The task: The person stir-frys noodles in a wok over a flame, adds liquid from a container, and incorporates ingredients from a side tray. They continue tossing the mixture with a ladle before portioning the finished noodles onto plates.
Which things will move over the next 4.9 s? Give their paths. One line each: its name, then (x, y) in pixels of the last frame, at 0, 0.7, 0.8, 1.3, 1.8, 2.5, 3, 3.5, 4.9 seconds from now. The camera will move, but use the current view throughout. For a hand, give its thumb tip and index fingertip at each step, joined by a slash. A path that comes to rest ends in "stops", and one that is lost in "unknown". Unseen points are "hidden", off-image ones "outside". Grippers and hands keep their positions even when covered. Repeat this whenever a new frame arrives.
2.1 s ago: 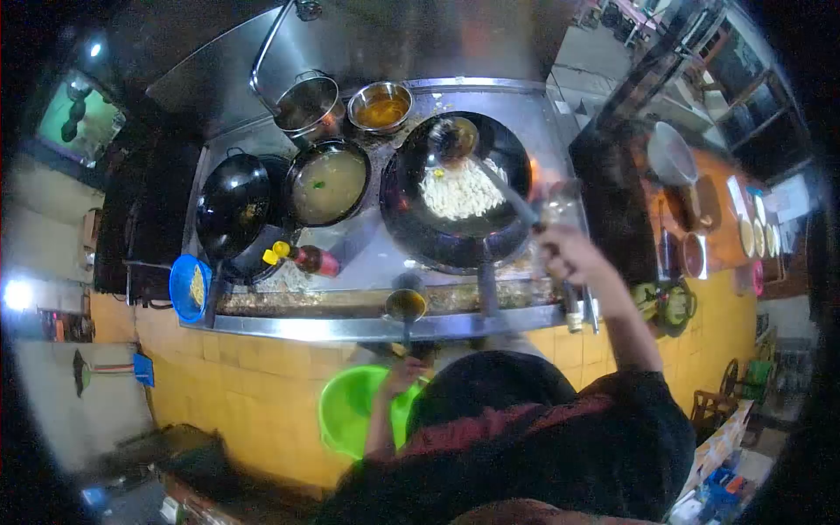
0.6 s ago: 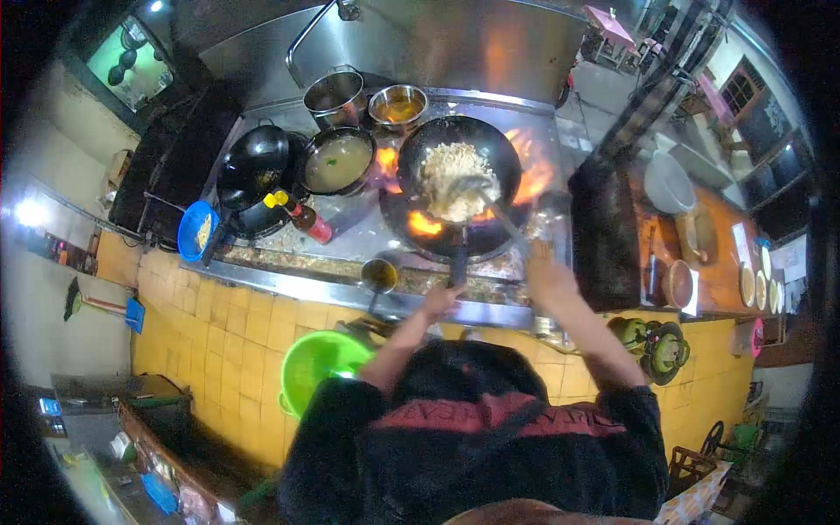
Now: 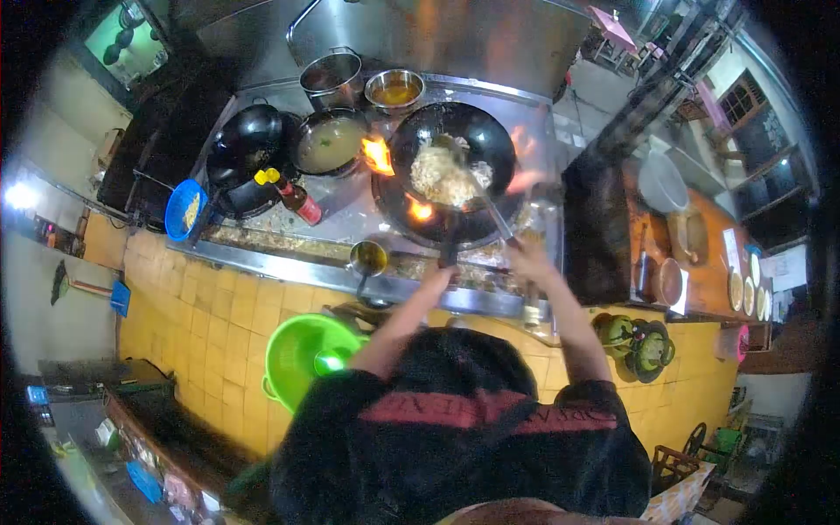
black wok with long handle: (451, 159) (456, 184) (454, 170) (455, 178) (450, 157) (453, 144) (453, 144) (453, 144) (444, 176)
long metal ladle: (486, 201) (489, 217) (484, 222) (499, 206) (480, 191) (493, 213) (484, 194) (471, 196) (515, 200)
left hand: (454, 269)/(451, 267) (490, 262)/(488, 264) (466, 262)/(466, 264) (466, 283)/(464, 283) (455, 254)/(454, 262) (131, 354)/(62, 286) unknown
right hand: (514, 250)/(518, 233) (546, 279)/(545, 254) (542, 287)/(540, 261) (553, 279)/(549, 254) (513, 260)/(514, 231) (541, 268)/(539, 253) (511, 260)/(511, 236) (512, 261)/(509, 240) (569, 289)/(570, 251)

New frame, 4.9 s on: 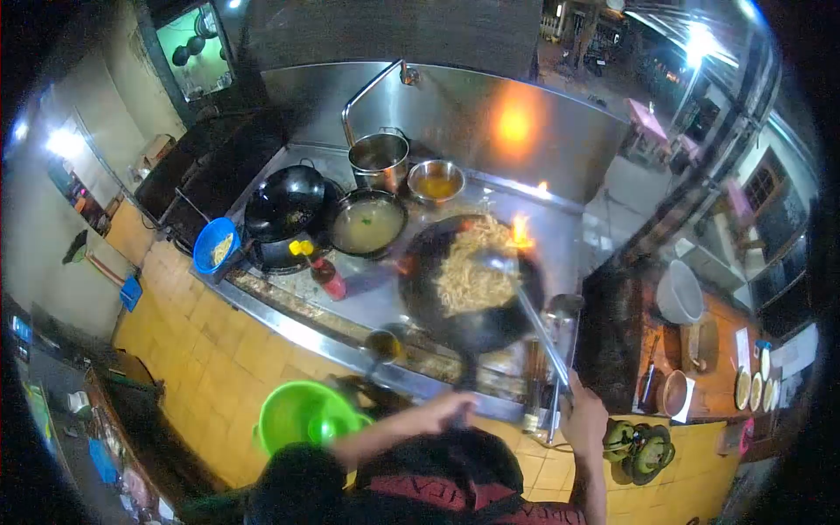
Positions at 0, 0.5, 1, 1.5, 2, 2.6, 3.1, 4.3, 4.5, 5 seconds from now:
black wok with long handle: (469, 281) (479, 261) (478, 260) (477, 260) (473, 278) (476, 289) (478, 279) (479, 260) (477, 259) (475, 266)
long metal ladle: (530, 315) (529, 295) (496, 327) (491, 304) (499, 337) (505, 338) (508, 344) (497, 329) (503, 317) (496, 319)
left hand: (476, 392)/(472, 399) (470, 357)/(465, 360) (469, 358)/(465, 355) (475, 357)/(474, 363) (479, 377)/(476, 382) (484, 400)/(478, 409) (469, 369)/(465, 381) (459, 366)/(455, 365) (463, 368)/(460, 370) (487, 356)/(488, 363)
right hand: (567, 403)/(575, 368) (528, 371)/(545, 348) (510, 368)/(508, 381) (513, 377)/(521, 356) (542, 405)/(543, 379) (544, 409)/(544, 383) (540, 410)/(542, 383) (514, 361)/(510, 370) (508, 365)/(510, 358) (528, 380)/(532, 353)

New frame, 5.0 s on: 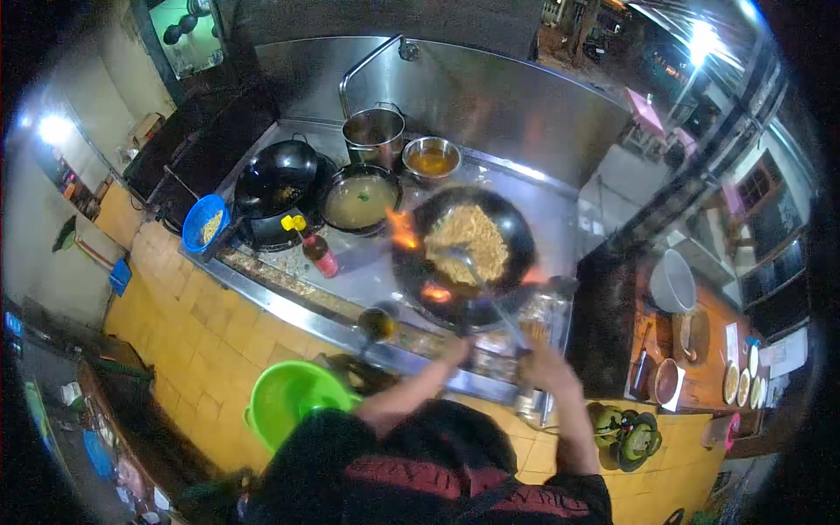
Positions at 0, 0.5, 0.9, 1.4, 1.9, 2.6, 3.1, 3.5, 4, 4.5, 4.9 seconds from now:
black wok with long handle: (471, 244) (475, 269) (475, 268) (476, 239) (472, 238) (469, 256) (463, 266) (466, 241) (464, 239) (460, 262) (462, 266)
long metal ladle: (492, 298) (499, 311) (523, 298) (510, 290) (493, 288) (493, 315) (510, 302) (504, 271) (496, 293) (494, 306) (496, 308)
left hand: (482, 336)/(483, 343) (484, 381)/(479, 390) (475, 391)/(472, 397) (460, 337)/(457, 337) (462, 340)/(458, 339) (482, 353)/(479, 360) (486, 374)/(480, 385) (470, 339)/(465, 338) (459, 351)/(454, 357) (492, 343)/(488, 354) (487, 388)/(483, 395)
right hand: (523, 362)/(527, 334) (536, 386)/(539, 358) (558, 380)/(562, 351) (521, 350)/(532, 321) (511, 352)/(512, 346) (535, 381)/(539, 356) (549, 375)/(556, 348) (516, 351)/(527, 324) (509, 345)/(511, 330) (533, 363)/(532, 336) (530, 380)/(537, 353)

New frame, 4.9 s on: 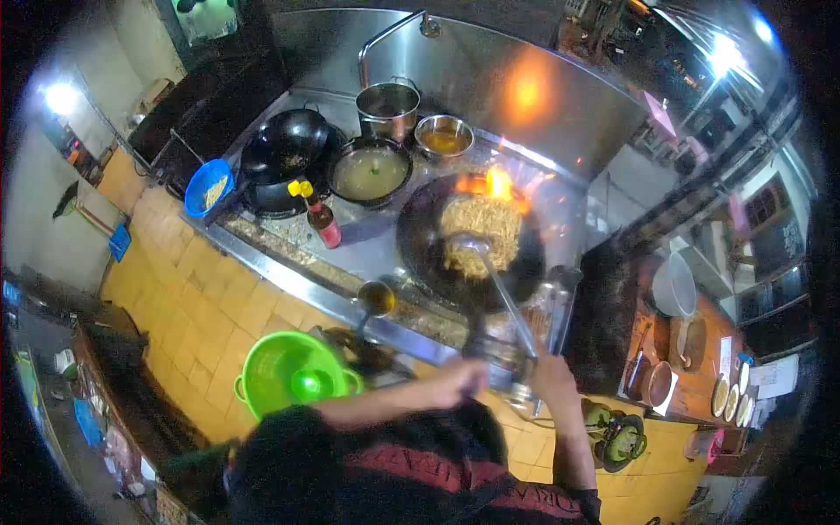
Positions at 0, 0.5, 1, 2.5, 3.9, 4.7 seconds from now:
black wok with long handle: (471, 244) (476, 240) (483, 219) (474, 238) (482, 218) (480, 234)
long metal ladle: (501, 290) (535, 275) (528, 270) (512, 293) (514, 261) (500, 293)
left hand: (487, 371)/(482, 378) (472, 363)/(468, 368) (460, 325)/(456, 322) (475, 346)/(471, 352) (462, 323)/(458, 323) (475, 336)/(471, 344)
right hand: (531, 367)/(539, 340) (557, 363)/(568, 335) (529, 333)/(544, 308) (539, 360)/(546, 336) (524, 323)/(526, 310) (536, 359)/(541, 334)

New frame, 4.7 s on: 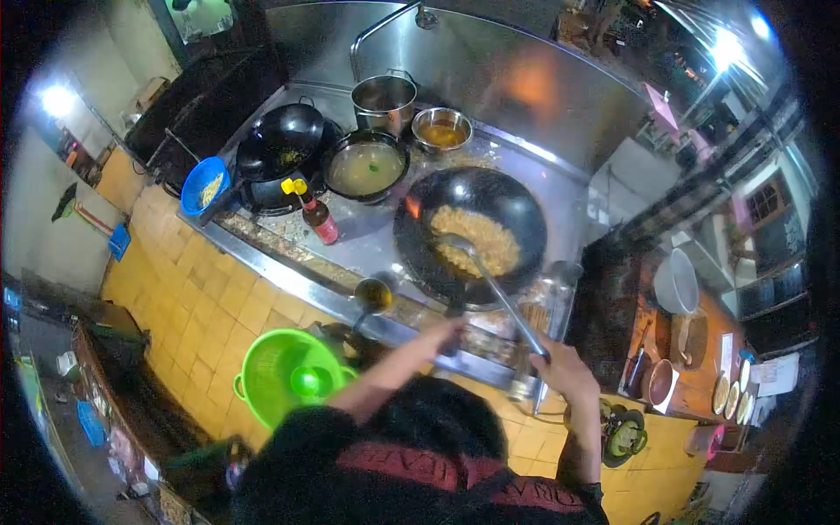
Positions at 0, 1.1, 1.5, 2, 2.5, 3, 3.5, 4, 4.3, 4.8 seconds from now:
black wok with long handle: (478, 230) (483, 213) (482, 212) (472, 235) (474, 240) (473, 229) (482, 212) (483, 213) (479, 248) (477, 235)
long metal ladle: (497, 290) (514, 266) (503, 274) (507, 288) (507, 297) (534, 263) (538, 260) (503, 274) (514, 287) (505, 298)
left hand: (473, 333)/(469, 341) (463, 321)/(456, 325) (457, 330)/(448, 334) (499, 328)/(495, 339) (487, 365)/(482, 376) (461, 333)/(457, 338) (453, 330)/(446, 332) (456, 322)/(445, 326) (507, 333)/(505, 342) (474, 348)/(470, 352)
right hand: (534, 358)/(539, 333) (520, 328)/(530, 304) (516, 331)/(523, 310) (544, 351)/(545, 320) (535, 365)/(540, 341) (545, 352)/(558, 325) (516, 326)/(529, 307) (516, 338)/(522, 315) (552, 352)/(554, 325) (536, 368)/(543, 339)

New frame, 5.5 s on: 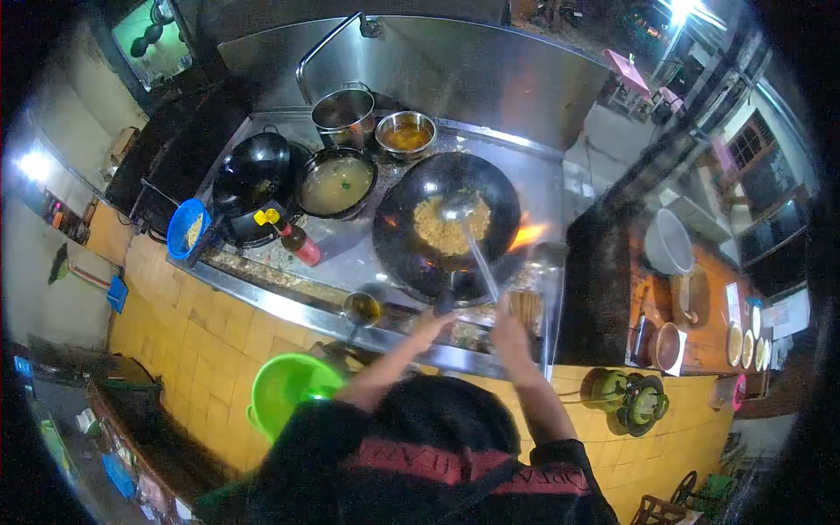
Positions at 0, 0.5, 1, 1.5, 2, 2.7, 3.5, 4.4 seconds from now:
black wok with long handle: (458, 211) (456, 210) (448, 234) (453, 243) (452, 232) (457, 211) (448, 236) (458, 212)
long metal ladle: (478, 253) (480, 262) (488, 281) (486, 284) (523, 250) (474, 262) (482, 294) (492, 247)
left hand: (454, 315)/(450, 318) (445, 327)/(440, 333) (478, 317)/(478, 325) (482, 378)/(479, 381) (452, 339)/(448, 345) (444, 322)/(440, 330) (467, 322)/(465, 328) (448, 317)/(447, 317)
right hand: (500, 321)/(508, 296) (501, 311)/(503, 301) (531, 335)/(526, 310) (522, 353)/(528, 323) (552, 343)/(558, 310) (487, 313)/(488, 313) (529, 353)/(528, 324) (508, 329)/(514, 303)

